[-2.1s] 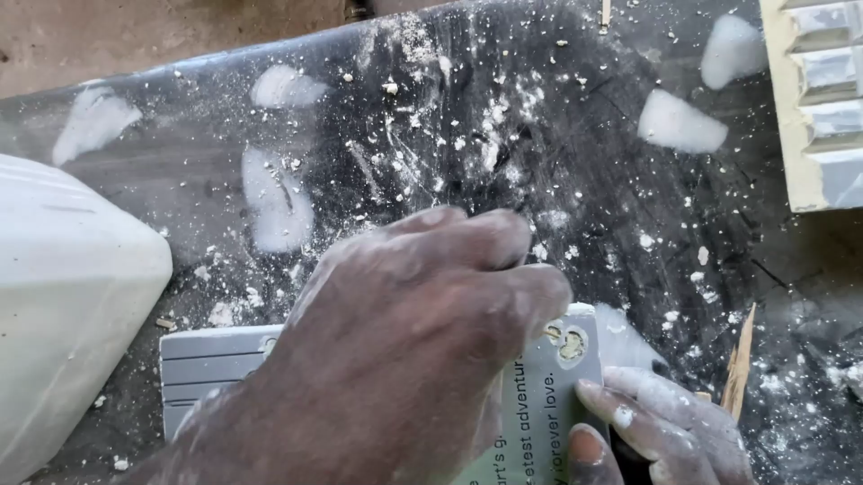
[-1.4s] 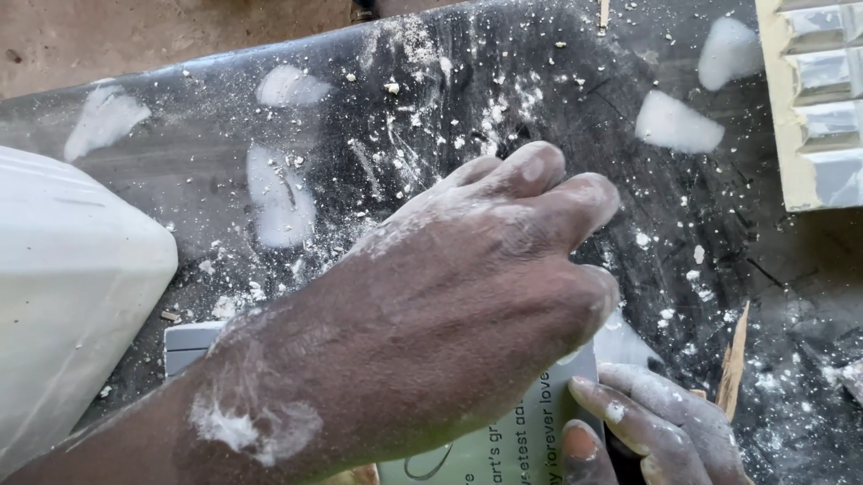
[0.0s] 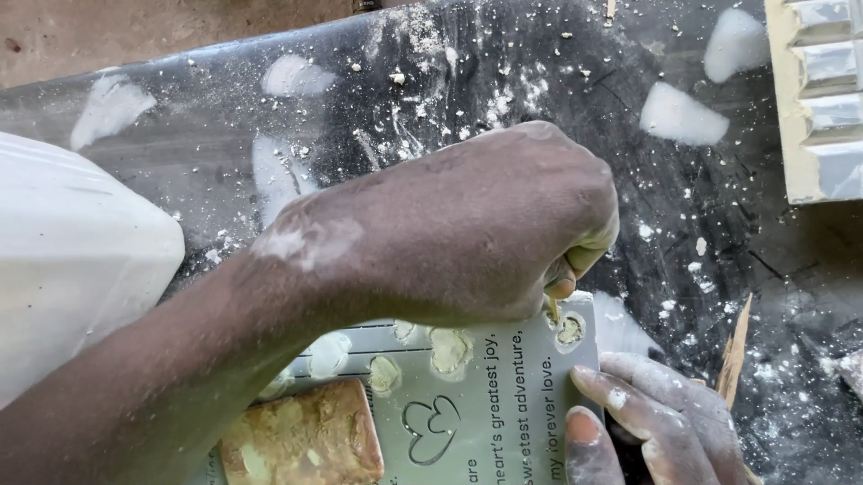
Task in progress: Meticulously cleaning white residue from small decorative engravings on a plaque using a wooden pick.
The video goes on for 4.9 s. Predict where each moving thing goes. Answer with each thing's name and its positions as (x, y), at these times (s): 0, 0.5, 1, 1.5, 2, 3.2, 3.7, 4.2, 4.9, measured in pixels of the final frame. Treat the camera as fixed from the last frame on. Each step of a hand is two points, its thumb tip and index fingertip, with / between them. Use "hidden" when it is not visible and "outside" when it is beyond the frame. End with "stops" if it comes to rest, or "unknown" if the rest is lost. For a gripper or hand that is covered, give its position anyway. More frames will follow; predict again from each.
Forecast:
thin wooden pick: (552, 309) (624, 343) (685, 372) (661, 355) (638, 287) outside outside outside outside
left hand: (512, 247)/(543, 284) (543, 385)/(532, 336) (535, 427)/(508, 271) (550, 401)/(514, 276) (539, 409)/(513, 281) (546, 450)/(524, 279) (559, 448)/(522, 292) (558, 448)/(523, 286) (568, 449)/(525, 298)
right hand: (584, 404)/(583, 374) (662, 360)/(667, 323) (637, 372)/(633, 337) (604, 341)/(640, 350) (594, 316)/(587, 326) outside outside outside outside

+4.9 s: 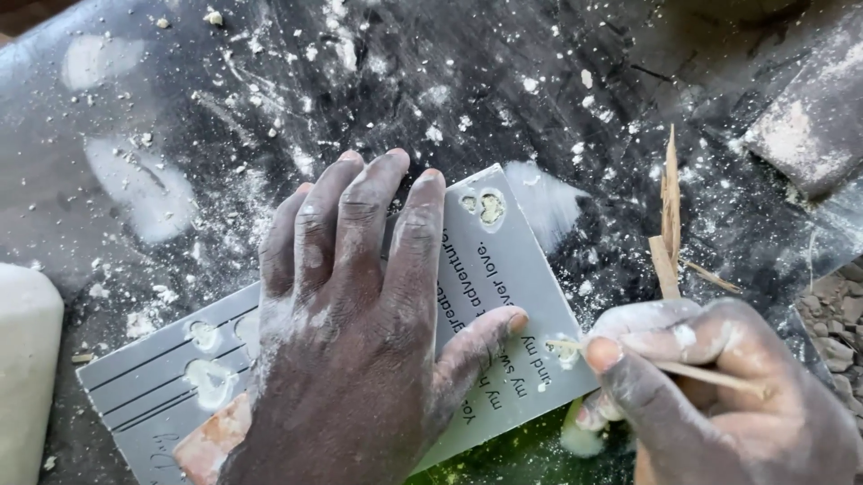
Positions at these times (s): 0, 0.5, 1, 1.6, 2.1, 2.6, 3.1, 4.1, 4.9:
thin wooden pick: (667, 366) (644, 298) (640, 287) (624, 314) (552, 311) (576, 281) (640, 355) (656, 440) (587, 454)
left hand: (529, 314)/(425, 181) (523, 321)/(428, 182) (523, 314)/(427, 185) (519, 314)/(422, 178) (510, 316)/(423, 177) (521, 323)/(424, 178) (521, 323)/(430, 177) (518, 319)/(432, 177) (514, 315)/(427, 169)
right hand: (593, 376)/(661, 416) (586, 325)/(606, 326) (572, 315)/(597, 317) (619, 322)/(584, 336) (613, 324)/(490, 318) (589, 323)/(519, 282) (629, 357)/(624, 333) outside/(616, 380) (564, 390)/(584, 414)

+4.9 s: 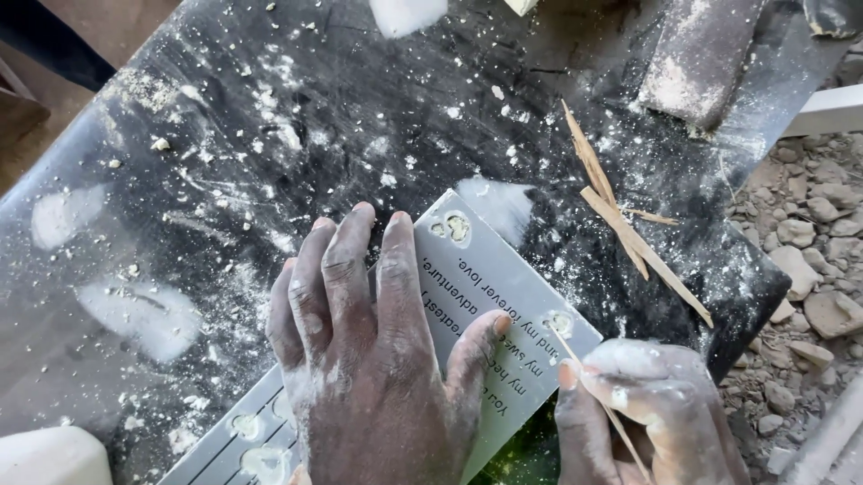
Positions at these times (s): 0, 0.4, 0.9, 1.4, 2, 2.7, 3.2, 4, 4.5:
thin wooden pick: (603, 407) (603, 390) (674, 384) (657, 356) (629, 401) (634, 393) (653, 380) (634, 385) (642, 391)
left hand: (508, 314)/(395, 222) (507, 317)/(398, 224) (511, 314)/(404, 224) stops
right hand: (568, 361)/(590, 375) (571, 379)/(583, 360) (621, 374)/(618, 398) (607, 382)/(605, 343) (593, 372)/(601, 363) (605, 337)/(605, 365) (610, 352)/(619, 334) (605, 342)/(618, 371) (603, 359)/(611, 355)

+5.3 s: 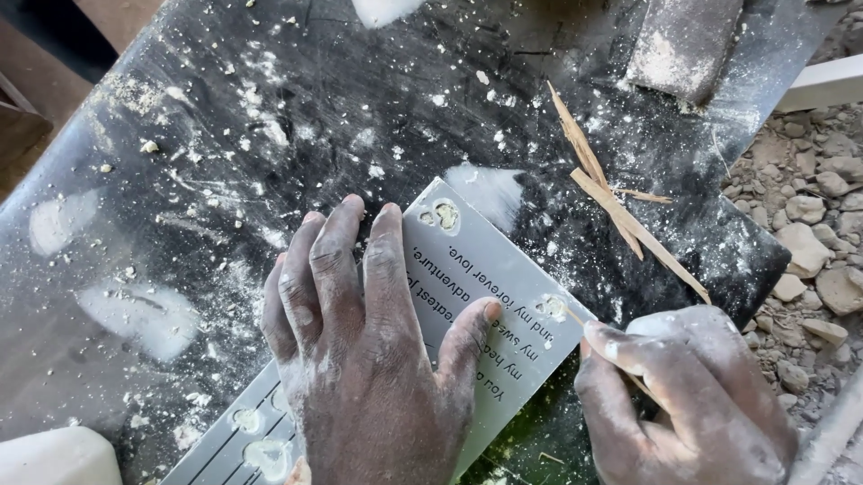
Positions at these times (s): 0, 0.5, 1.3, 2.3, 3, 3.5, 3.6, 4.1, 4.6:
thin wooden pick: (626, 373) (629, 377) (633, 347) (641, 346) (631, 286) (644, 334) (645, 333) (638, 314) (617, 269)
right hand: (593, 316)/(597, 346) (591, 324)/(591, 313) (602, 344)/(603, 335) (597, 316)/(598, 317) (619, 296)/(584, 285) (599, 314)/(600, 305) (592, 312)/(599, 305) (599, 312)/(620, 298) (630, 296)/(577, 270)

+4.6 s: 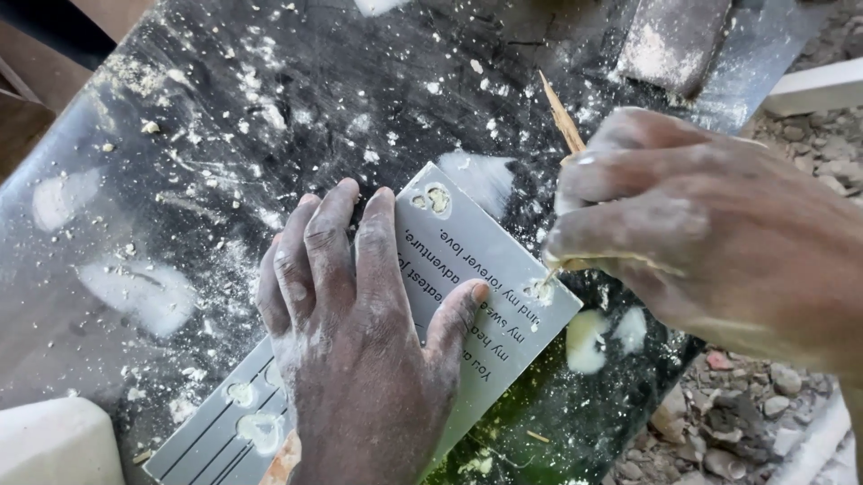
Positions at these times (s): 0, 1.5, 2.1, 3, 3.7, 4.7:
thin wooden pick: (600, 257) (544, 271) (574, 241) (587, 244) (572, 247) (590, 252)
right hand: (613, 283)/(561, 258) (577, 231)/(507, 277) (594, 244)/(554, 251) (587, 253)/(556, 254) (571, 259)/(565, 253) (587, 252)/(534, 255)

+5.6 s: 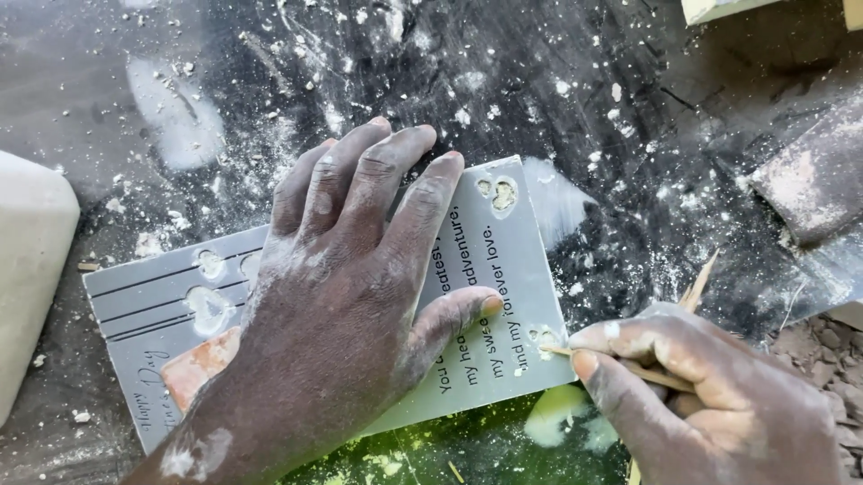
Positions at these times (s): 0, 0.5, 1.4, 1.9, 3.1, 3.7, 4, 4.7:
thin wooden pick: (628, 369) (632, 375) (633, 372) (631, 363) (602, 331) (629, 403) (602, 419) (578, 434)
right hand: (594, 342)/(591, 335) (590, 365)/(576, 329) (576, 351)/(565, 322) (554, 327)/(542, 297) (579, 342)/(577, 317) (592, 434)/(599, 364) (571, 380)/(590, 381) (552, 375)/(567, 368)

